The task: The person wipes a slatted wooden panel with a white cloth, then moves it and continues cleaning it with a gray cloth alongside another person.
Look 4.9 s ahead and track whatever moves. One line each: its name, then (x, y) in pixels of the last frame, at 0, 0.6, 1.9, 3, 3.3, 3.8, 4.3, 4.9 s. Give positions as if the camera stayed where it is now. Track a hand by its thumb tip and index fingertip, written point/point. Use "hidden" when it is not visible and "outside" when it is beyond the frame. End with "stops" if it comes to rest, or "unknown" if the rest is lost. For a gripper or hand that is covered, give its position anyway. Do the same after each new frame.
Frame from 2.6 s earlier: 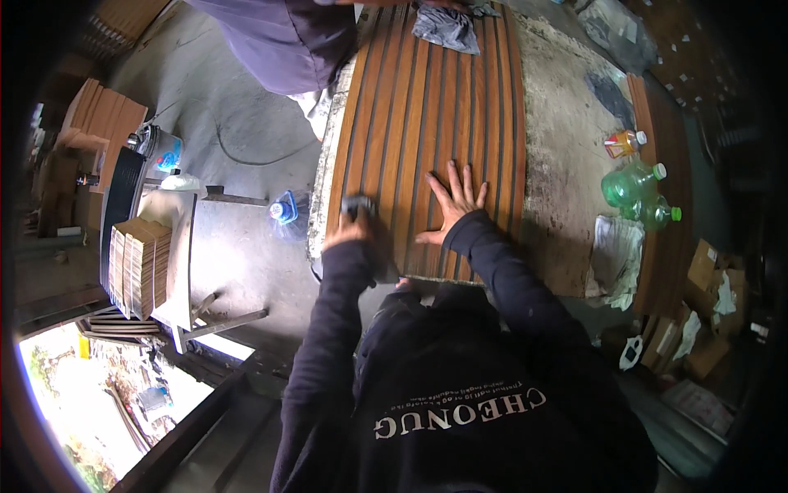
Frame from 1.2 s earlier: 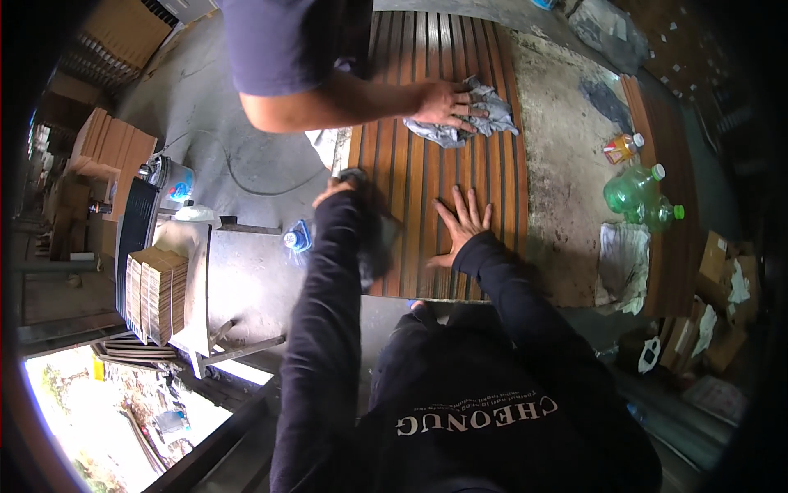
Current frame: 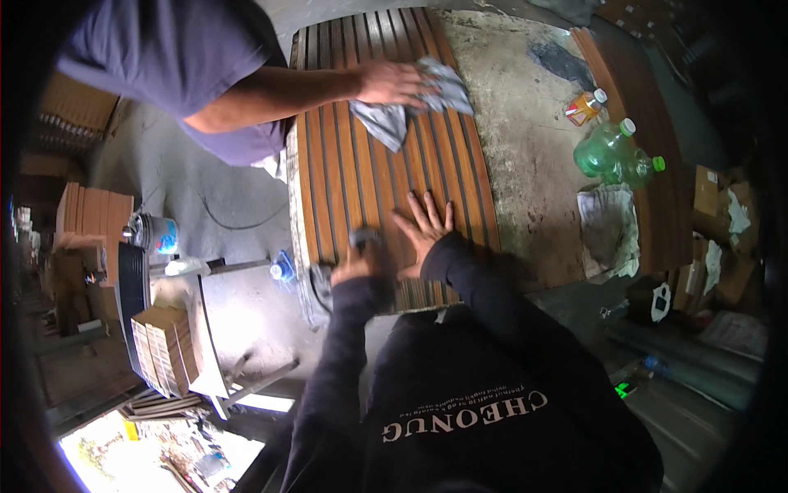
gray wiping cloth: (362, 256) (352, 302) (360, 294) (415, 338) (399, 317) (442, 276) (430, 260) (431, 267)
left hand: (378, 258)/(373, 240) (361, 315)/(354, 292) (369, 301)/(352, 287) (441, 314)/(422, 297) (418, 334)/(388, 310) (430, 264)/(418, 264) (421, 248)/(404, 247) (417, 246)/(407, 251)
right hand: (402, 278)/(396, 211) (397, 279)/(391, 212) (410, 280)/(389, 214) (428, 250)/(409, 216) (426, 243)/(407, 219) (438, 206)/(427, 179) stops

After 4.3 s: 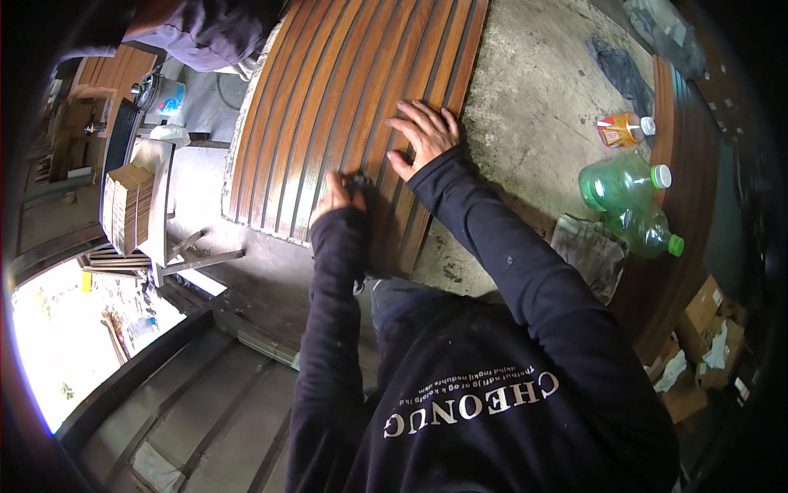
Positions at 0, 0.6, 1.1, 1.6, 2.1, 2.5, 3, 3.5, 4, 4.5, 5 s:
gray wiping cloth: (362, 203) (363, 212) (309, 233) (310, 177) (378, 180) (390, 157) (407, 84) (407, 78) (383, 175) (415, 51) (406, 131)
left hand: (357, 188)/(342, 179) (357, 184)/(346, 185) (366, 150)/(356, 148) (389, 91)/(376, 92) (374, 143)/(364, 133) (382, 141)/(382, 123) (422, 31)/(417, 22) (415, 21)/(408, 9) (375, 159)/(379, 143) outside (409, 78)/(406, 56)
right hand: (396, 151)/(395, 121) (394, 153)/(391, 123) (395, 153)/(391, 124) (406, 152)/(407, 110) (451, 91)/(463, 63) (450, 89)/(461, 61) (442, 85)/(451, 56) (443, 94)/(455, 67) (457, 85)/(480, 59) (445, 81)/(466, 56) (457, 84)/(472, 55)

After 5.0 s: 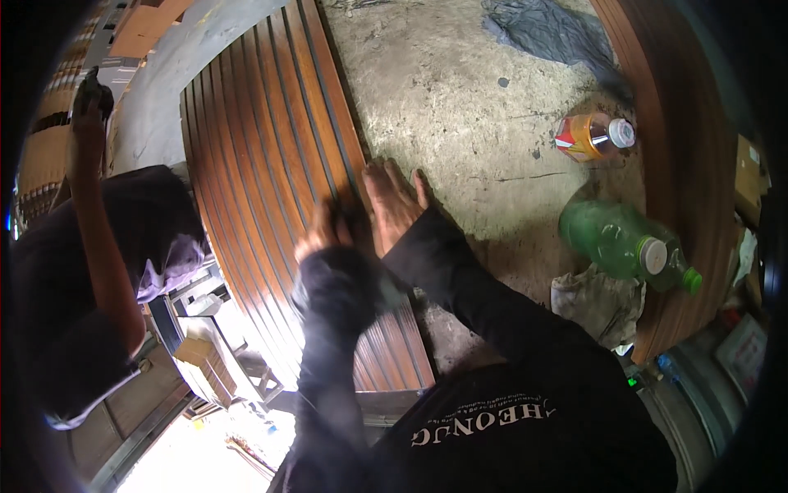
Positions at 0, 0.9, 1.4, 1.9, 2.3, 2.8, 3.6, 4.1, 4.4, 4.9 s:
gray wiping cloth: (369, 277) (416, 356) (422, 351) (411, 317) (421, 314) (423, 313) (337, 153) (384, 241) (313, 83) (304, 62)
left hand: (340, 222)/(322, 201) (392, 335)/(382, 327) (396, 325)/(387, 318) (409, 310)/(399, 293) (386, 266)/(377, 259) (398, 282)/(383, 268) (309, 89)/(303, 87) (359, 172)/(346, 153) (283, 30)/(277, 29) (284, 12)/(277, 15)
right hand: (380, 213)/(372, 170) (384, 195)/(377, 159) (390, 192)/(382, 155) (394, 189)/(388, 155) (379, 194)/(372, 160) (386, 191)/(381, 154) (379, 212)/(374, 156) (364, 143)/(372, 89) (339, 183)/(351, 118) (347, 206)/(351, 139)

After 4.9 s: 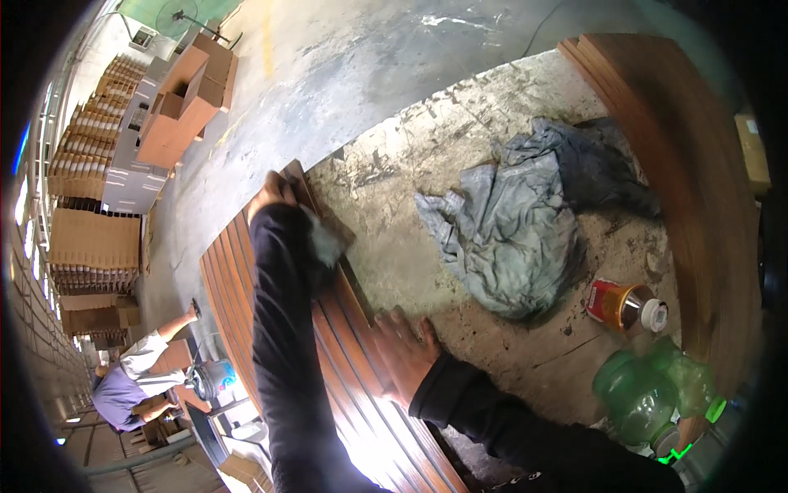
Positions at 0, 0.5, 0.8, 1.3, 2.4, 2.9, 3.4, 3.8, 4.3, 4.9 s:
slatted wooden panel: (305, 339) (305, 339) (305, 339) (305, 339) (364, 414) (374, 425) stops
gray wiping cloth: (320, 237) (315, 226) (333, 235) (341, 287) outside outside outside outside outside outside
left hand: (288, 181)/(282, 183) (280, 175)/(275, 175) (302, 194)/(294, 190) (322, 233)/(315, 225) outside outside outside outside outside outside
right hand: (384, 393)/(379, 332) (382, 392)/(375, 334) (387, 387)/(383, 330) (390, 385)/(388, 326) (380, 461)/(362, 436) (388, 449)/(367, 432) (388, 451)/(365, 436) unknown

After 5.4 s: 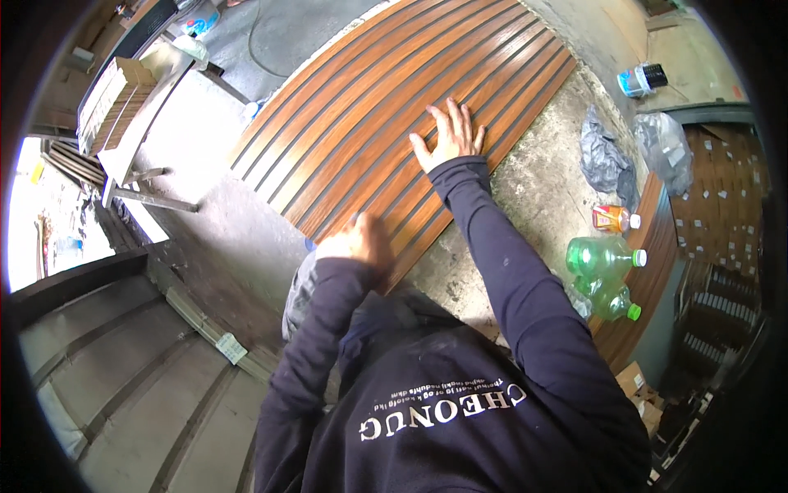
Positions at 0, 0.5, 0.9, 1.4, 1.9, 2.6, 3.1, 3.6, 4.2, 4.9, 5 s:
gray wiping cloth: (303, 286) (317, 247) (305, 262) (326, 316) (342, 279) (332, 276) (233, 235) (325, 148) (363, 120) (482, 109) (408, 119)
left hand: (377, 233)/(369, 228) (389, 205)/(376, 206) (375, 213)/(368, 207) (322, 305)/(314, 302) (393, 271)/(386, 267) (376, 275)/(367, 270) (382, 219)/(391, 205) (428, 150)/(421, 140) (466, 114)/(456, 104) (518, 2)/outside (425, 8)/outside
right hand: (415, 137)/(433, 108) (418, 133)/(436, 103) (411, 138)/(429, 106) (413, 138)/(431, 107) (417, 140)/(434, 108) (412, 140)/(428, 109) (457, 141)/(481, 119) (454, 138)/(467, 115) (478, 144)/(492, 115) (463, 158)/(469, 136) (457, 186)/(467, 166)

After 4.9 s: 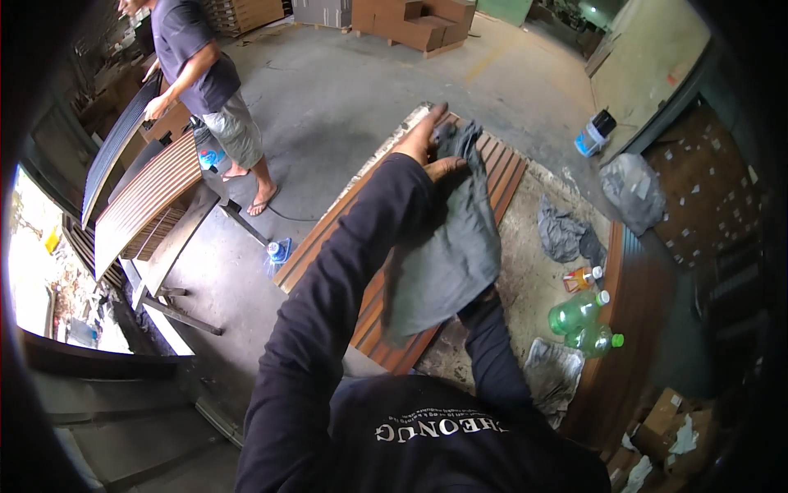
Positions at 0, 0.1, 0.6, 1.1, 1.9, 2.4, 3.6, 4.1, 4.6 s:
slatted wooden panel: (412, 240) (412, 240) (418, 235) (397, 229) (380, 233) (355, 236) stops
gray wiping cloth: (446, 240) (404, 253) (401, 240) (367, 277) (383, 263) (360, 282) (359, 272) (353, 273) (354, 266)
left hand: (454, 164)/(439, 110) (402, 173)/(384, 143) (318, 244)/(312, 259) (314, 250)/(309, 260) (326, 245)/(320, 251) stops
right hand: (449, 272)/(450, 254) (449, 295)/(454, 278) (383, 276)/(379, 257) (341, 314)/(342, 298) (355, 278)/(365, 278) (338, 304)/(345, 300) stops

